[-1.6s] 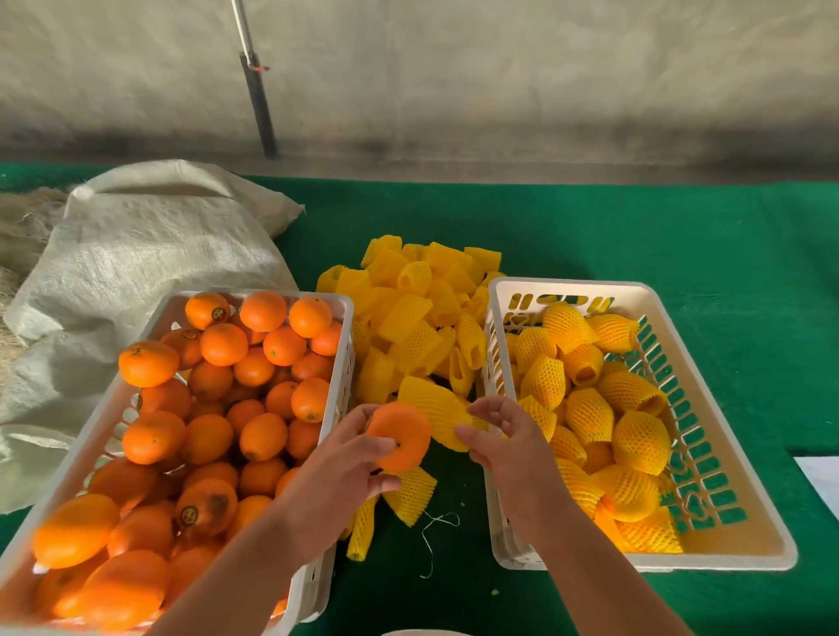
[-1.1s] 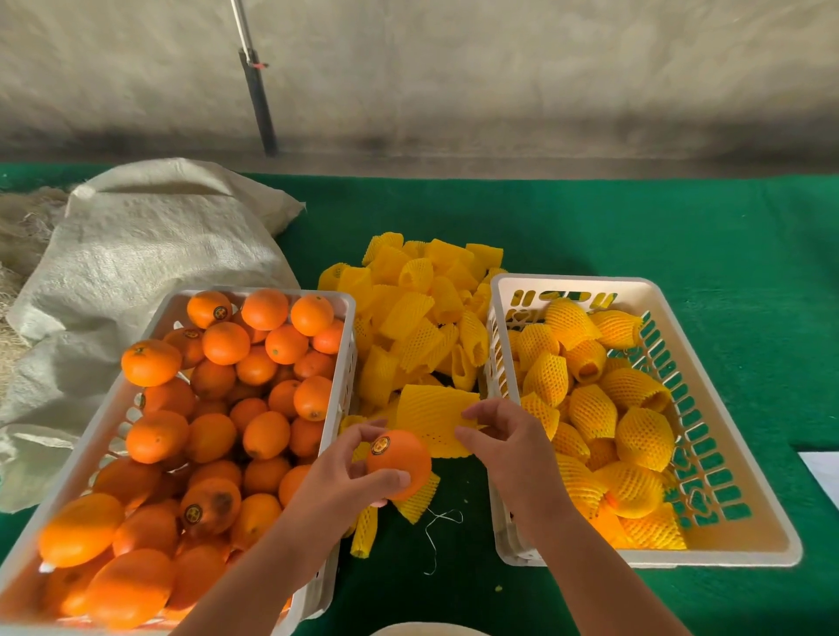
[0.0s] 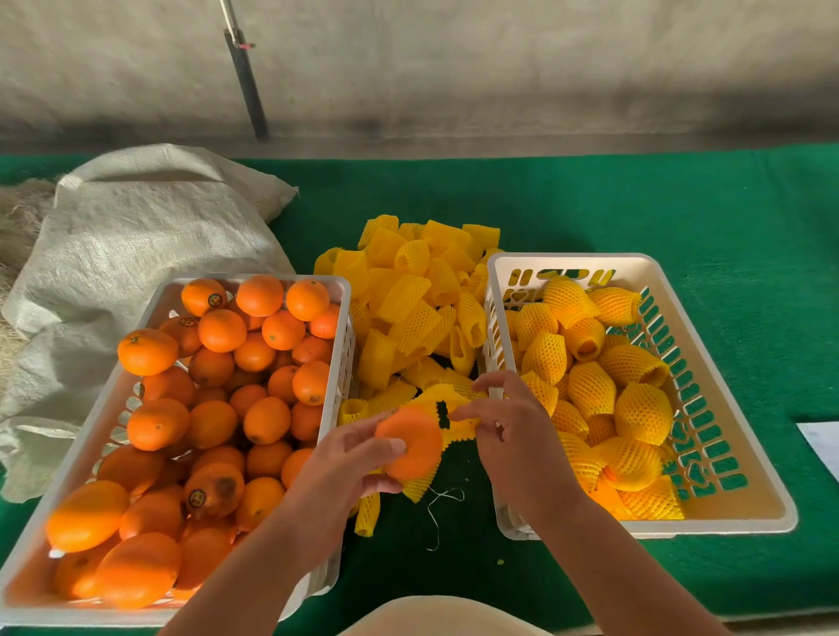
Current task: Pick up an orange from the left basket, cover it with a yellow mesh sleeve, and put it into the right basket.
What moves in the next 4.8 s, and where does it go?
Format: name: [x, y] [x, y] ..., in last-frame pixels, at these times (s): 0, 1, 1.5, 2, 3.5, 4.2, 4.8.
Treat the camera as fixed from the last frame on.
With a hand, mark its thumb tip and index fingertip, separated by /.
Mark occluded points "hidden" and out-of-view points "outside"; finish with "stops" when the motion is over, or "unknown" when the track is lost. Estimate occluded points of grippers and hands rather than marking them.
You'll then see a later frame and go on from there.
orange with sticker: [408, 443] [391, 411] [411, 423] [398, 418] [415, 428] [428, 432] [518, 384]
yellow mesh sleeve: [443, 412] [434, 424] [426, 399] [406, 394] [419, 422] [425, 432] [515, 386]
left hand: [408, 441]/[402, 404] [380, 409]/[375, 398] [431, 435]/[389, 394] [427, 426]/[373, 386] [432, 449]/[390, 408] [410, 402]/[403, 405] [400, 438]/[376, 389]
right hand: [479, 415]/[447, 416] [421, 453]/[433, 394] [395, 461]/[429, 398] [377, 474]/[407, 401] [402, 426]/[456, 375] [398, 476]/[448, 368] [525, 370]/[539, 354]

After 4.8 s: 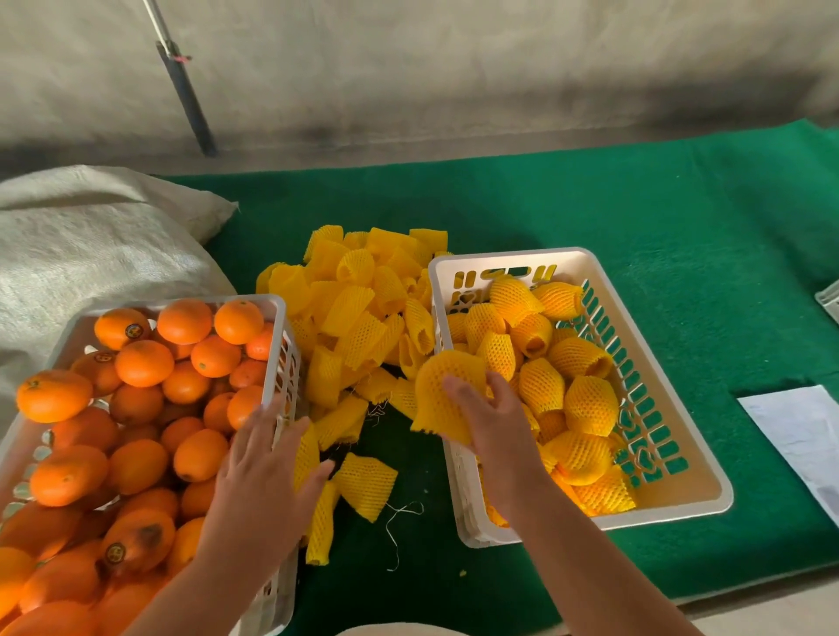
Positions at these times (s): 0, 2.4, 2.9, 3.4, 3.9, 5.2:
yellow mesh sleeve: [450, 395] [457, 301] stops
orange: [201, 455] [182, 455] [199, 452] [213, 466] [218, 529] [264, 520]
left hand: [334, 462]/[309, 411] [191, 471]/[184, 429] [219, 461]/[196, 422] [196, 461]/[212, 452] [203, 532]/[213, 496] [265, 524]/[249, 482]
right hand: [450, 380]/[473, 359] [444, 410]/[450, 370] [449, 412]/[459, 369] [451, 422]/[457, 369] [446, 422]/[460, 367] [439, 423]/[460, 365]

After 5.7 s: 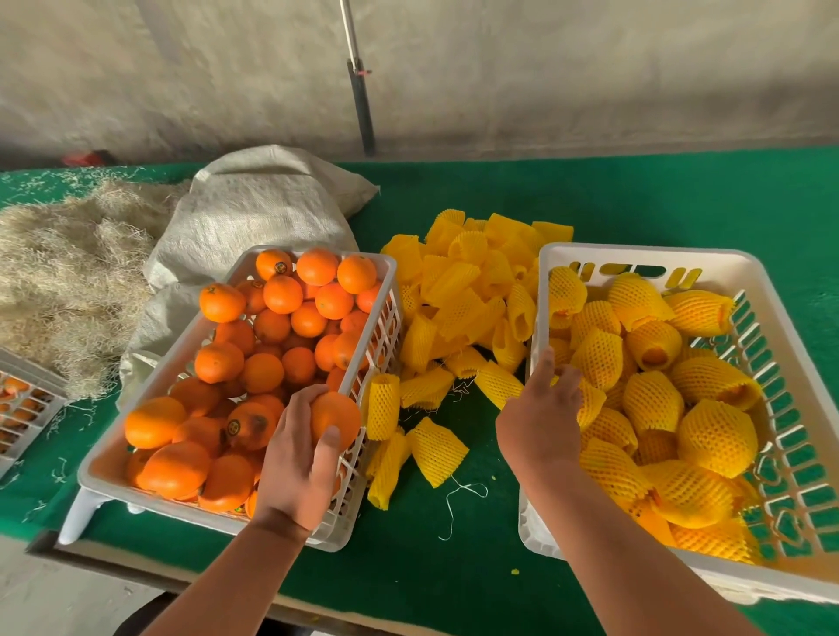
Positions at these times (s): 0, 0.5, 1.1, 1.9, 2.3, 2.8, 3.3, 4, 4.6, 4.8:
orange: [333, 420] [311, 417] [304, 415] [412, 457] [416, 462] [413, 446] [493, 483] [430, 489] [403, 518] [428, 496]
yellow mesh sleeve: [383, 405] [383, 405] [380, 408] [449, 422] [466, 439] [475, 447] [522, 413] [462, 428] [407, 503] [431, 483]
left hand: [334, 423]/[332, 389] [291, 408]/[299, 389] [282, 404]/[303, 398] [440, 438]/[434, 410] [442, 430]/[418, 418] [386, 437]/[419, 401] [528, 531]/[489, 414] [488, 526]/[437, 407] [400, 624]/[326, 467] outside/[360, 467]
right hand: [514, 403]/[549, 351] [411, 403]/[411, 381] [371, 405]/[390, 394] [424, 441]/[435, 398] [457, 461]/[455, 407] [477, 493]/[476, 417] [515, 503]/[533, 384] outside/[401, 517] outside/[538, 337] [344, 574]/[561, 339]

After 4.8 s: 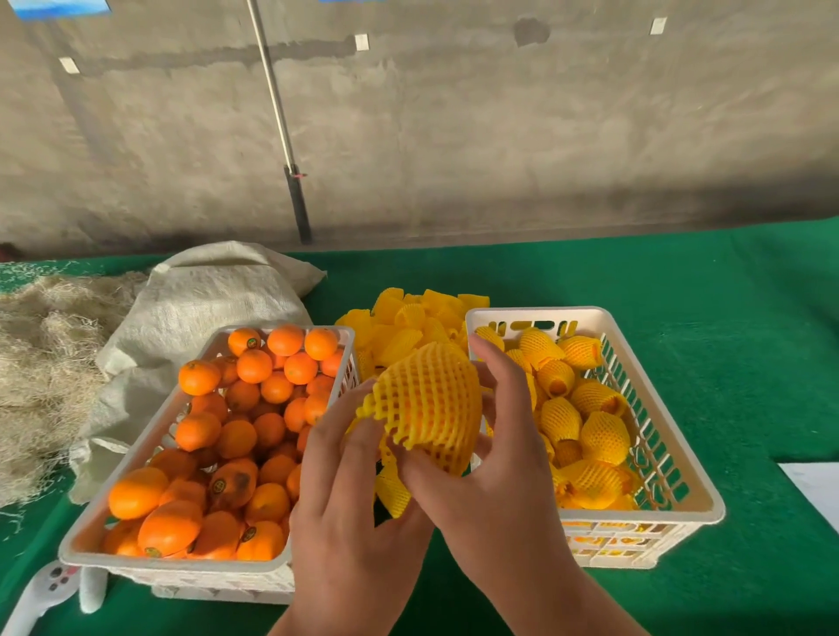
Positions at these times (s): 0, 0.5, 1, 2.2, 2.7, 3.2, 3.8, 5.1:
orange: [423, 409] [421, 421] [427, 435] hidden hidden [587, 370] stops
yellow mesh sleeve: [423, 407] [421, 421] [427, 435] hidden hidden [588, 369] stops
orange with sticker: [321, 344] [321, 344] [321, 344] [321, 344] [321, 344] [321, 344] [321, 344] [372, 339]
left hand: [442, 459]/[390, 406] [363, 404]/[362, 389] [412, 416]/[414, 403] unknown
right hand: [387, 458]/[469, 338] [403, 462]/[451, 340] [410, 457]/[448, 382] unknown

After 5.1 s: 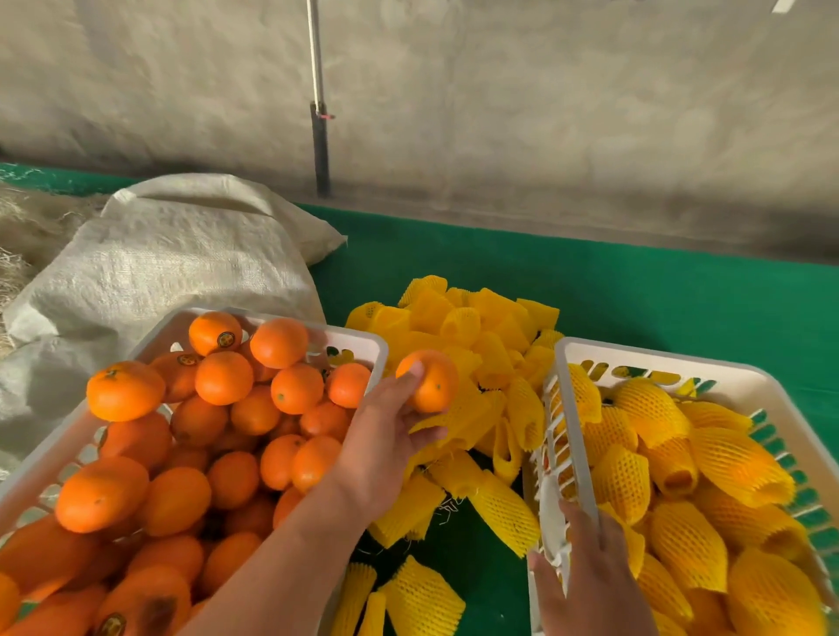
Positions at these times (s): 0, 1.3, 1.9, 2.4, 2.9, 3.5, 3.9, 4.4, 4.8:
orange with sticker: [427, 380] [420, 421] [424, 429] [441, 422] [457, 445] [443, 425] [438, 414] [436, 406] [417, 401]
yellow mesh sleeve: hidden [384, 329] [468, 398] [480, 400] [477, 396] [460, 388] [457, 384] [449, 377] [432, 378]
left hand: [422, 366]/[427, 367] [435, 407]/[412, 412] [455, 427]/[429, 404] [451, 427]/[455, 394] [469, 450]/[475, 410] [457, 431]/[444, 395] [468, 420]/[435, 384] [463, 414]/[426, 378] [452, 404]/[410, 375]
right hand: [516, 518]/[565, 465] [383, 336]/[381, 312] [494, 369]/[476, 375] [468, 403]/[479, 425] [469, 422]/[460, 402] [444, 438]/[460, 377] [444, 434]/[455, 378] [445, 437]/[445, 381] [443, 448]/[424, 398]

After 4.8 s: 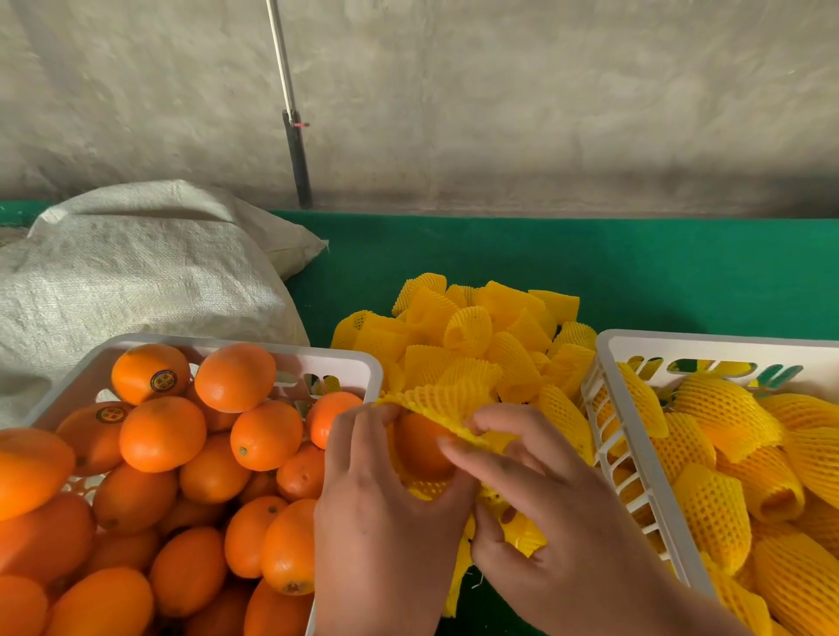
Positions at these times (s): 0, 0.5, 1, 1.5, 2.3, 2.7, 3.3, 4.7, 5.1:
orange with sticker: [427, 445] [476, 447] [511, 437] [486, 450] [499, 460] [720, 367] [813, 488] [769, 501] [769, 501]
yellow mesh sleeve: [446, 410] [492, 436] [519, 428] [487, 448] [499, 460] [720, 363] [813, 488] [769, 501] [769, 501]
yellow mesh sleeve: [457, 392] [457, 392] [457, 392] [457, 392] [457, 392] [457, 392] [457, 392] [457, 392] [458, 412]
left hand: [479, 447]/[413, 409] [491, 504]/[459, 430] [503, 484]/[491, 428] [453, 416]/[475, 415] [539, 542]/[458, 386] [497, 520]/[479, 502] [504, 522]/[476, 515] [484, 484]/[465, 486] [486, 461]/[457, 419]
right hand: [474, 515]/[438, 443] [471, 501]/[526, 350] [481, 467]/[540, 352] [461, 511]/[495, 369] [476, 469]/[513, 364] [689, 351]/[756, 297] [755, 476]/[826, 415] [424, 389]/[467, 317] [461, 419]/[474, 360]

